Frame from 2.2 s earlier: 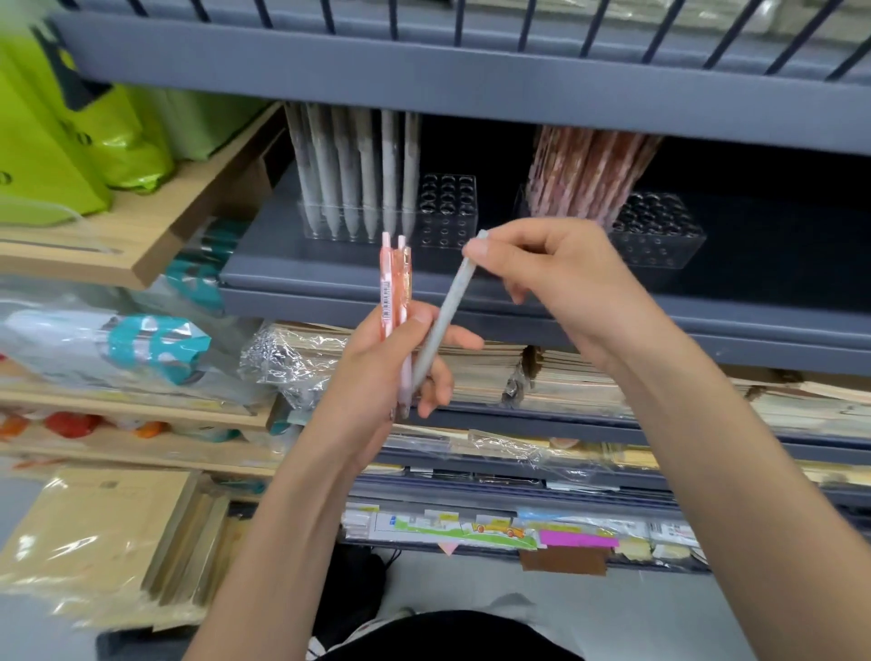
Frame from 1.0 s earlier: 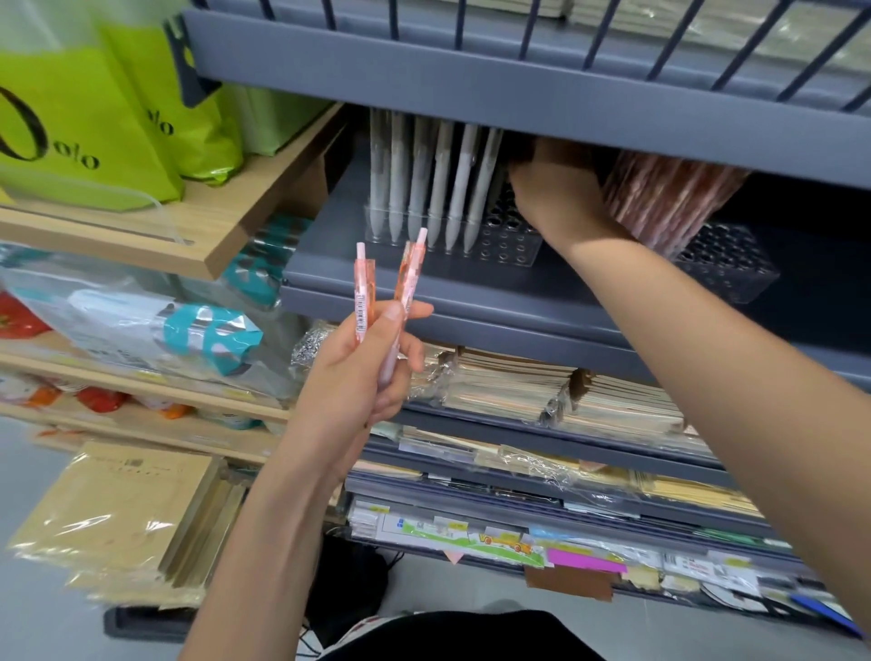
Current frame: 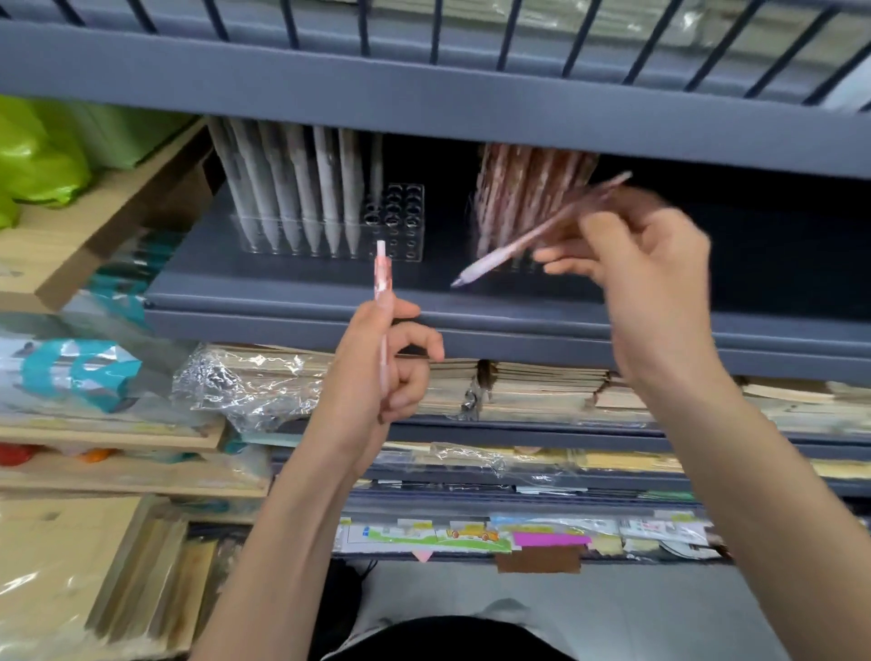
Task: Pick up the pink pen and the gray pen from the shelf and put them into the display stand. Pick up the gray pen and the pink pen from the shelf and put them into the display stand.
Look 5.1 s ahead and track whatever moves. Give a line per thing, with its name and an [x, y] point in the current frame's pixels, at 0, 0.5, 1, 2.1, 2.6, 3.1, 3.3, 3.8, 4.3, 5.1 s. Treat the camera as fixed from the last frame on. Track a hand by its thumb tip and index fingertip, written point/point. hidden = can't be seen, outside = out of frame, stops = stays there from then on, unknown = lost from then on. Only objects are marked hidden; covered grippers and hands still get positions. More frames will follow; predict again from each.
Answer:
pink pen: [538, 232] [606, 206] [579, 207] hidden hidden hidden hidden hidden hidden hidden
pink pen: [382, 305] [457, 299] [473, 290] [607, 181] [586, 189] [568, 197] [567, 196] [567, 196] hidden hidden
left hand: [386, 293]/[416, 318] [457, 299]/[490, 309] [479, 317]/[490, 314] [559, 321]/[542, 294] [557, 320]/[541, 292] [559, 327]/[546, 297] [573, 331]/[574, 315] [479, 573]/[491, 583] outside outside
right hand: [585, 216]/[567, 210] [660, 176]/[637, 185] [590, 156]/[584, 180] [669, 152]/[636, 170] unknown

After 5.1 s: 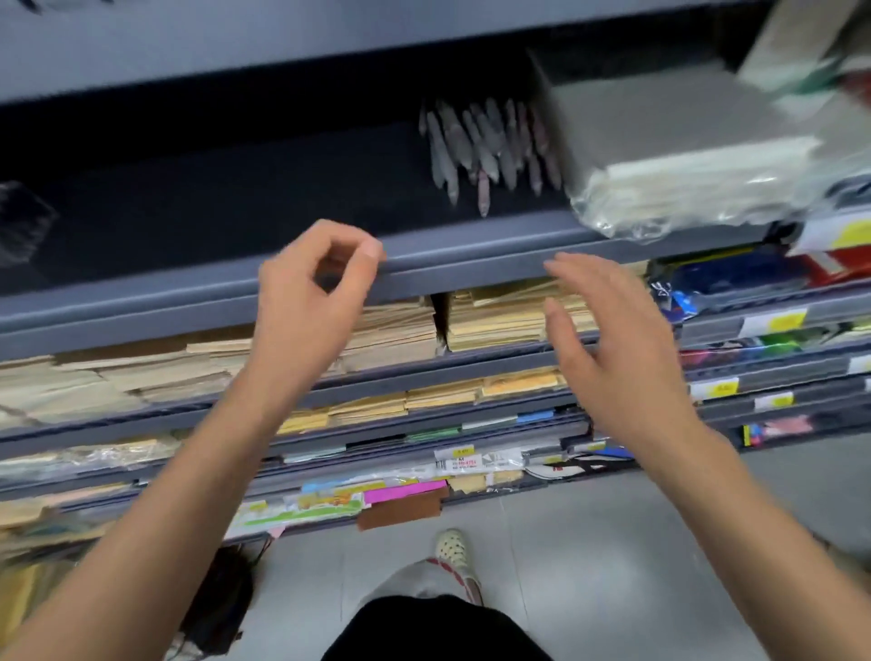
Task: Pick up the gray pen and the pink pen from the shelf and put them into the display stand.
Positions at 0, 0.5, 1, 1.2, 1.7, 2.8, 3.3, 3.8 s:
right hand: [552, 304]/[551, 263] [478, 212]/[485, 192] [478, 203]/[481, 195] [478, 194]/[480, 190] [474, 198]/[493, 187] [463, 186]/[491, 189] [460, 192]/[485, 183] [479, 201]/[494, 188]

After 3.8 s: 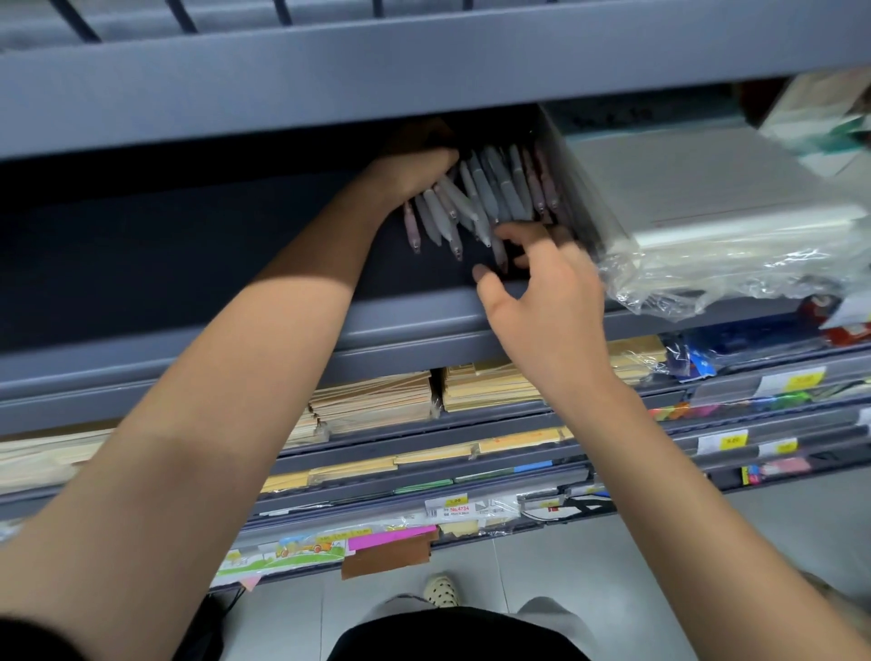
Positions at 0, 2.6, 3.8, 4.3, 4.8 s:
bunch of pink and gray pens: [442, 207] [421, 202] stops
left hand: [449, 153]/[462, 145] [447, 134]/[455, 129] [448, 141]/[450, 149] [446, 151]/[447, 154] [413, 147]/[428, 154]
right hand: [484, 263]/[499, 247] [495, 251]/[492, 241] [479, 265]/[472, 240] [474, 251]/[488, 222] [412, 263]/[477, 211]

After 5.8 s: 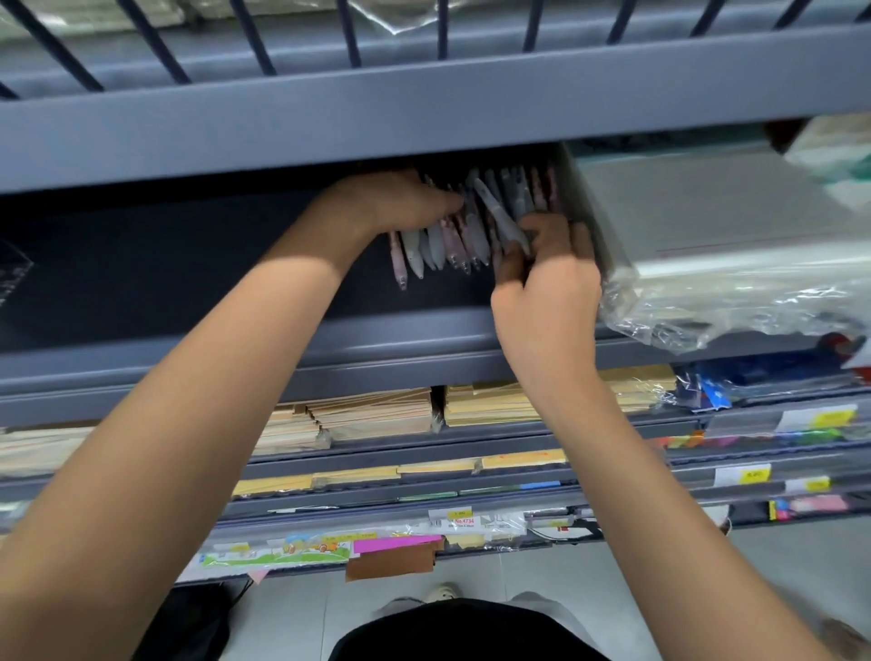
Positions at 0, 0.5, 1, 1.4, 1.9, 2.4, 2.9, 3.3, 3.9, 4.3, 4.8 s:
bunch of pink and gray pens: [435, 234] [435, 233] [435, 237] [423, 236] [415, 213] [362, 249] [177, 431] outside outside outside outside
gray pen: [498, 214] [518, 217] [522, 230] [504, 229] [477, 236] [464, 208] [383, 356] [20, 516] outside outside outside
left hand: [461, 196]/[441, 229] [481, 219]/[462, 240] [468, 246]/[450, 263] [461, 249]/[427, 261] [406, 246]/[395, 253] [387, 243]/[377, 258] [234, 430]/[230, 398] outside outside outside outside
right hand: [526, 261]/[529, 223] [547, 254]/[549, 235] [543, 258]/[540, 255] [507, 258]/[527, 242] [498, 262]/[523, 226] [494, 234]/[504, 224] [415, 403]/[399, 408] [48, 601]/[89, 564] outside outside outside

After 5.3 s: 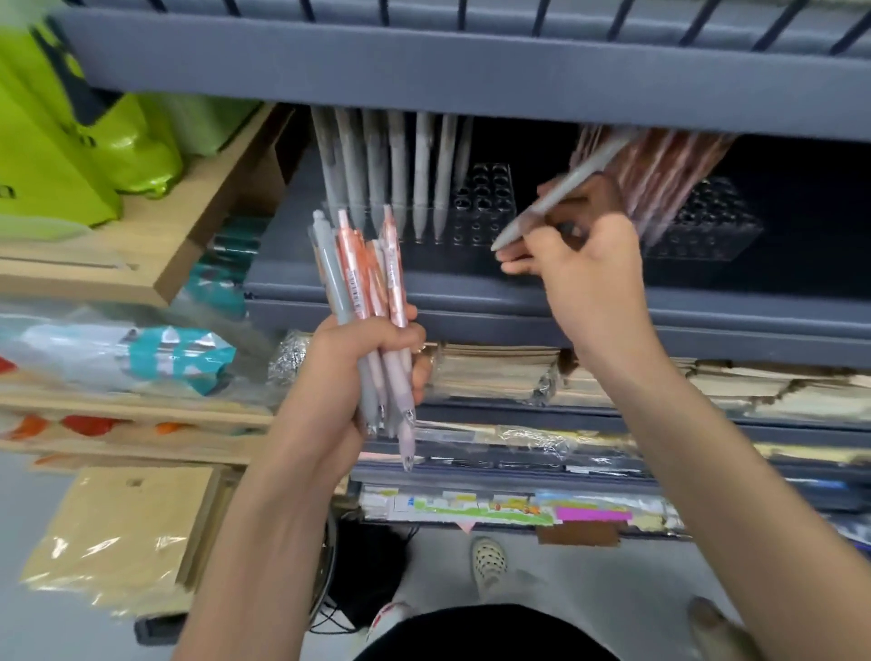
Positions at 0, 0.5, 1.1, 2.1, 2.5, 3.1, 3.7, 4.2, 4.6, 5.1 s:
bunch of pink and gray pens: [369, 324] [329, 337] [331, 315] [440, 357] [485, 335] [534, 349] [541, 356] [581, 350] [571, 341] [585, 338]
gray pen: [562, 189] [487, 144] [474, 147] [466, 156] stops
pink pen: hidden hidden hidden [620, 298] [801, 179] [695, 174] [688, 175] hidden hidden hidden
pink pen: hidden hidden hidden hidden [523, 358] [574, 380] [581, 395] [624, 393] [695, 333] [809, 176]
left hand: [417, 344]/[416, 314] [371, 353]/[376, 324] [375, 329]/[378, 308] [484, 355]/[484, 340] [519, 326]/[516, 314] [576, 345]/[558, 333] [591, 359]/[565, 338] [636, 359]/[613, 334] [604, 326]/[605, 317] [624, 327]/[627, 326]
right hand: [530, 219]/[541, 196] [505, 151]/[491, 144] [482, 149]/[483, 152] [661, 247]/[637, 252] outside [744, 122]/[748, 95] [743, 120]/[718, 130] [636, 318]/[638, 320] [724, 277]/[723, 281] outside

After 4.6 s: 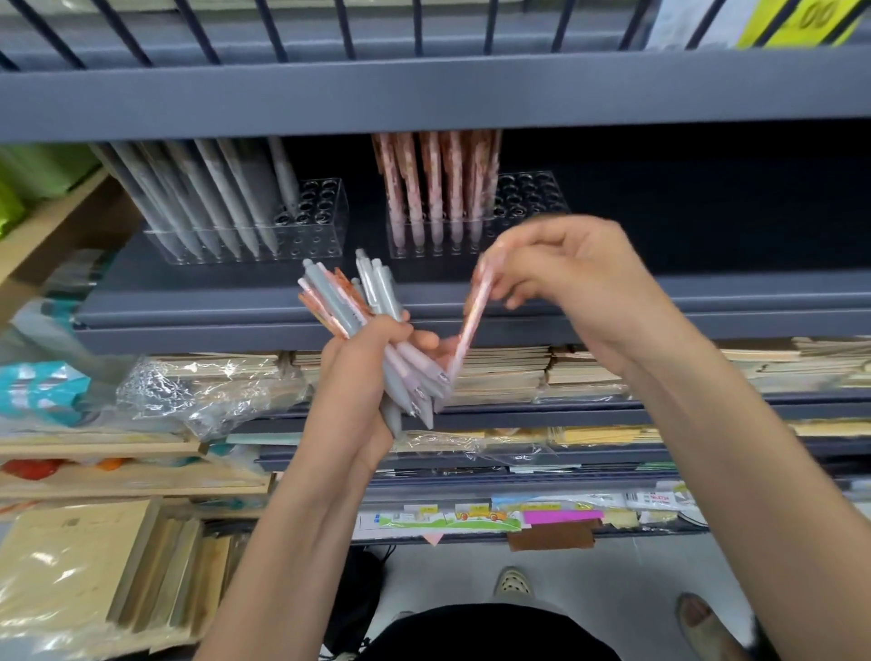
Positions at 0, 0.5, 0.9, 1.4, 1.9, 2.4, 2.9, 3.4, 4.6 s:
bunch of pink and gray pens: [376, 341] [380, 337] [361, 343] [338, 354] [332, 347] [194, 371] [147, 395] [139, 401] [154, 392]
pink pen: [472, 322] [557, 163] [505, 170] [497, 178] hidden hidden hidden hidden hidden
gray pen: hidden [416, 301] [403, 310] [393, 324] [386, 329] [338, 178] [276, 177] [280, 183] hidden
gray pen: hidden [402, 294] [387, 297] [372, 304] [365, 298] [207, 320] [179, 348] [181, 356] [245, 247]
left hand: [407, 323]/[409, 315] [415, 322]/[426, 321] [395, 329]/[401, 321] [381, 343]/[378, 336] [375, 335]/[376, 334] [240, 348]/[234, 354] [183, 374]/[188, 372] [179, 384]/[189, 383] [197, 380]/[202, 369]
right hand: [490, 266]/[486, 269] [629, 144]/[636, 113] [526, 108]/[529, 99] [513, 108]/[519, 106] [378, 295]/[381, 302] [391, 151]/[373, 153] [268, 124]/[307, 131] [270, 132]/[303, 126] [259, 219]/[246, 211]

